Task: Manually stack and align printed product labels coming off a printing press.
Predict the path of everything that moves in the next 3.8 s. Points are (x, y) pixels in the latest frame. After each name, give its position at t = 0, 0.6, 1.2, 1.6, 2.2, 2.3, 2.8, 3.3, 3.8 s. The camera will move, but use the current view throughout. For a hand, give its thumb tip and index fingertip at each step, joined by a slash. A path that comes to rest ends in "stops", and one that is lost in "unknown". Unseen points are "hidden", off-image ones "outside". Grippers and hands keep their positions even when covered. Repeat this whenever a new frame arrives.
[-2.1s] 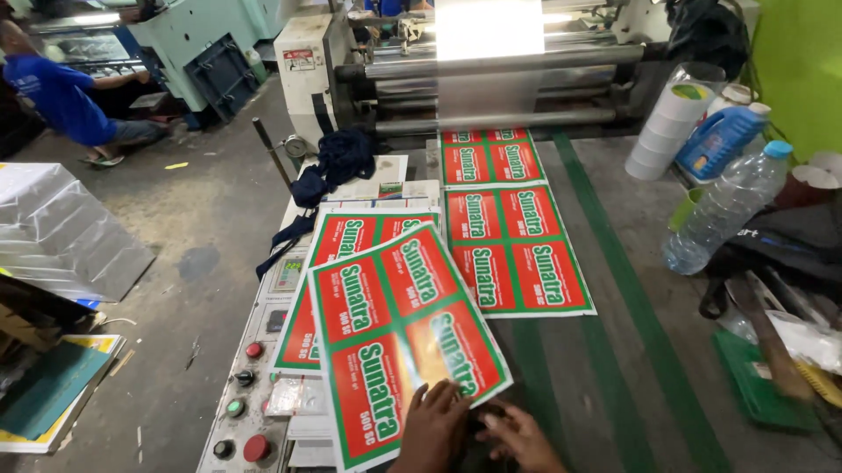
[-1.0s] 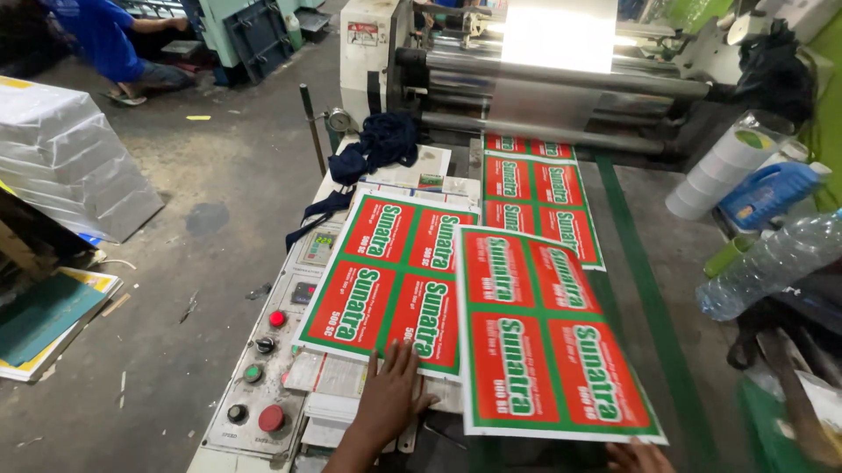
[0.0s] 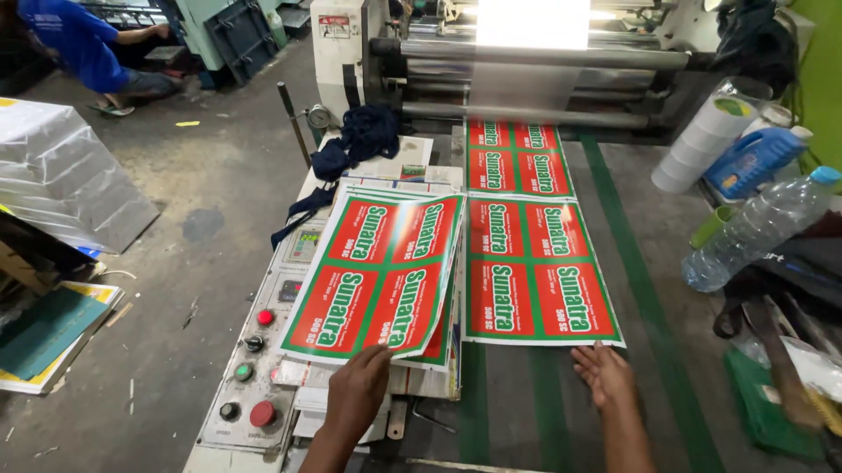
red and green Sunatra label sheet: (537, 265) (549, 162) stops
red and green Sunatra label sheet: (379, 272) (436, 317) (543, 340) (560, 349) (551, 289) (551, 279) (565, 233) stops
red and green Sunatra label sheet: hidden (359, 229) (359, 229) (387, 280) (389, 280) (391, 278) (415, 288) (454, 341) (562, 343)
red and green Sunatra label sheet: hidden hidden hidden hidden hidden hidden hidden (371, 236) (387, 283)
left hand: (387, 366)/(388, 352) (494, 426)/(494, 409) (423, 388)/(404, 345) (399, 380)/(403, 363) (394, 372)/(399, 361) (391, 367)/(395, 356) (448, 397)/(454, 374) (492, 433)/(493, 408) (408, 396)/(408, 372)
right hand: (599, 344)/(591, 341) (509, 411)/(502, 403) (629, 462)/(625, 452) outside/(646, 464) (605, 371)/(600, 368) (602, 356)/(596, 352) (518, 408)/(512, 393) (540, 428)/(531, 424) (645, 464)/(638, 455)

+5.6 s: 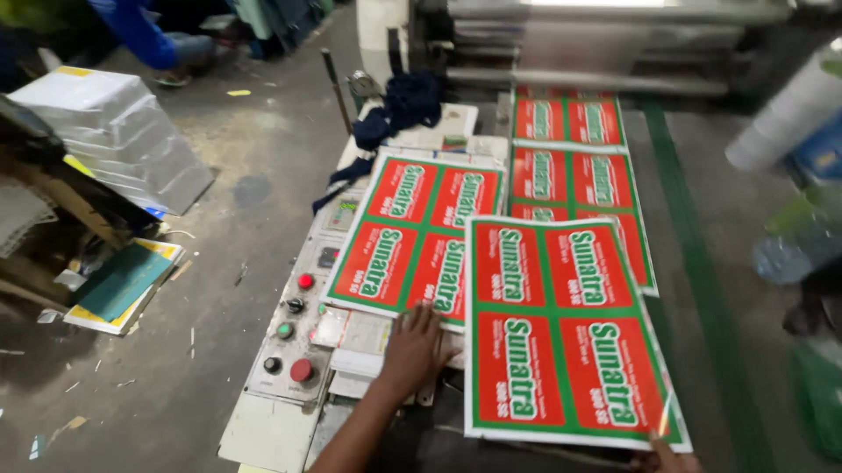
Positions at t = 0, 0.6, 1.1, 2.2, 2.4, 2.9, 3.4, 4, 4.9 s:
red and green Sunatra label sheet: hidden (608, 335) (606, 308) (595, 205) stops
red and green Sunatra label sheet: (418, 233) (418, 233) (418, 233) (504, 308) (546, 320) (613, 349) (590, 332) (474, 226) (474, 226)
red and green Sunatra label sheet: hidden hidden hidden (423, 229) (423, 229) (423, 229) (421, 258) (356, 321) (440, 308)
left hand: (455, 350)/(439, 315) (434, 353)/(435, 326) (431, 344)/(434, 324) (504, 395)/(506, 377) (460, 347)/(456, 331) (419, 346)/(427, 329) (410, 336)/(409, 325) (481, 343)/(488, 323) (504, 376)/(502, 363)

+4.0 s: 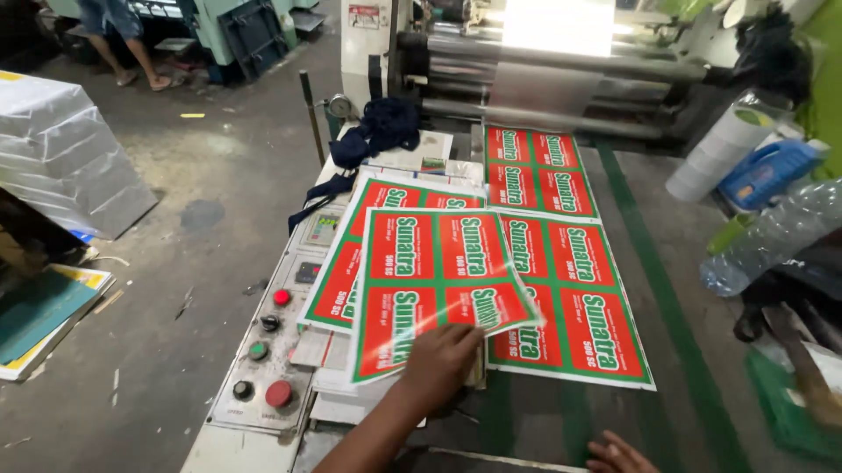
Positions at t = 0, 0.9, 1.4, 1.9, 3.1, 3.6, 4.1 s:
red and green Sunatra label sheet: (438, 285) (465, 306) hidden hidden (508, 153) stops
red and green Sunatra label sheet: (353, 243) (353, 243) (353, 243) (398, 263) (404, 270) (448, 302) (577, 358)
left hand: (471, 350)/(477, 330) (490, 384)/(487, 372) (418, 351)/(411, 309) (408, 308)/(401, 310) (477, 373)/(471, 365) (465, 361)/(464, 356) (422, 353)/(422, 330)
right hand: (608, 442)/(602, 431) (579, 401)/(572, 391) unknown

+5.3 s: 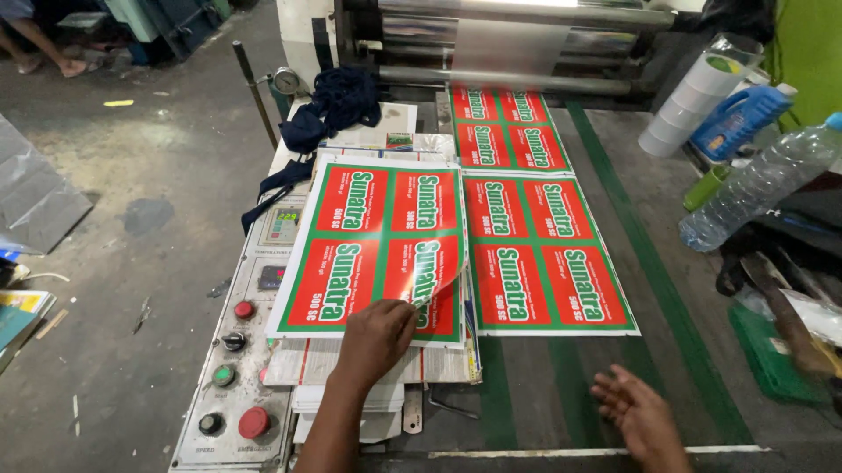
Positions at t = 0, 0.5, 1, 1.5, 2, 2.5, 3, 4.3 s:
red and green Sunatra label sheet: (375, 246) (399, 284) (480, 304) (591, 363) (568, 301) (527, 239) stops
red and green Sunatra label sheet: hidden (289, 274) (289, 274) (289, 274) (385, 248) (331, 259) (390, 288) (568, 356)
red and green Sunatra label sheet: hidden hidden hidden hidden hidden hidden (314, 245) (375, 262)
left hand: (415, 318)/(410, 314) (480, 380)/(471, 371) (425, 333)/(422, 327) (407, 354)/(403, 348) (406, 318)/(403, 312) (419, 332)/(417, 322) (479, 388)/(474, 377) (398, 334)/(394, 335)
right hand: (624, 375)/(614, 370) (504, 363)/(486, 359) (605, 384)/(600, 377) (690, 468)/(686, 450) (644, 380)/(639, 373) (629, 374)/(624, 364) (507, 369)/(496, 361) (672, 446)/(674, 426)

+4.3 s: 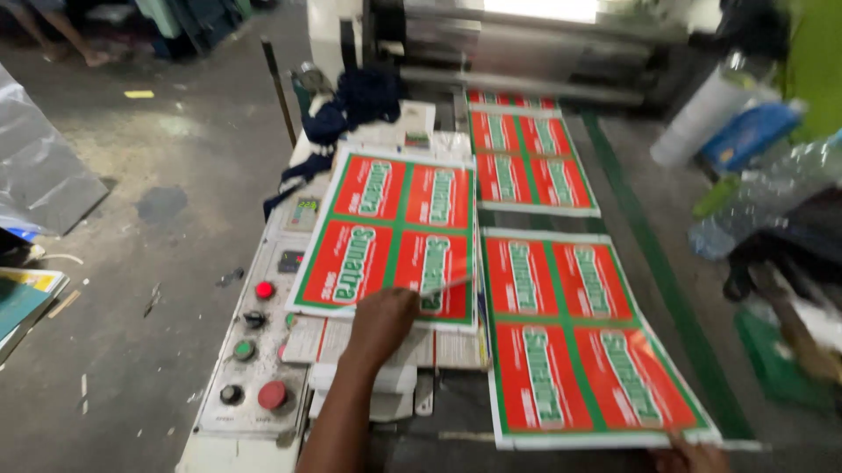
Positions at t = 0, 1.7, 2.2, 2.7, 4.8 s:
red and green Sunatra label sheet: (576, 326) (540, 150) stops
red and green Sunatra label sheet: (392, 234) hidden (591, 336) (564, 274) (546, 148)
red and green Sunatra label sheet: hidden (386, 213) (397, 227) (394, 222) (570, 316)
left hand: (414, 302)/(409, 303) (431, 325)/(427, 294) (412, 297)/(409, 296) (416, 292)/(412, 287) (393, 317)/(394, 313)

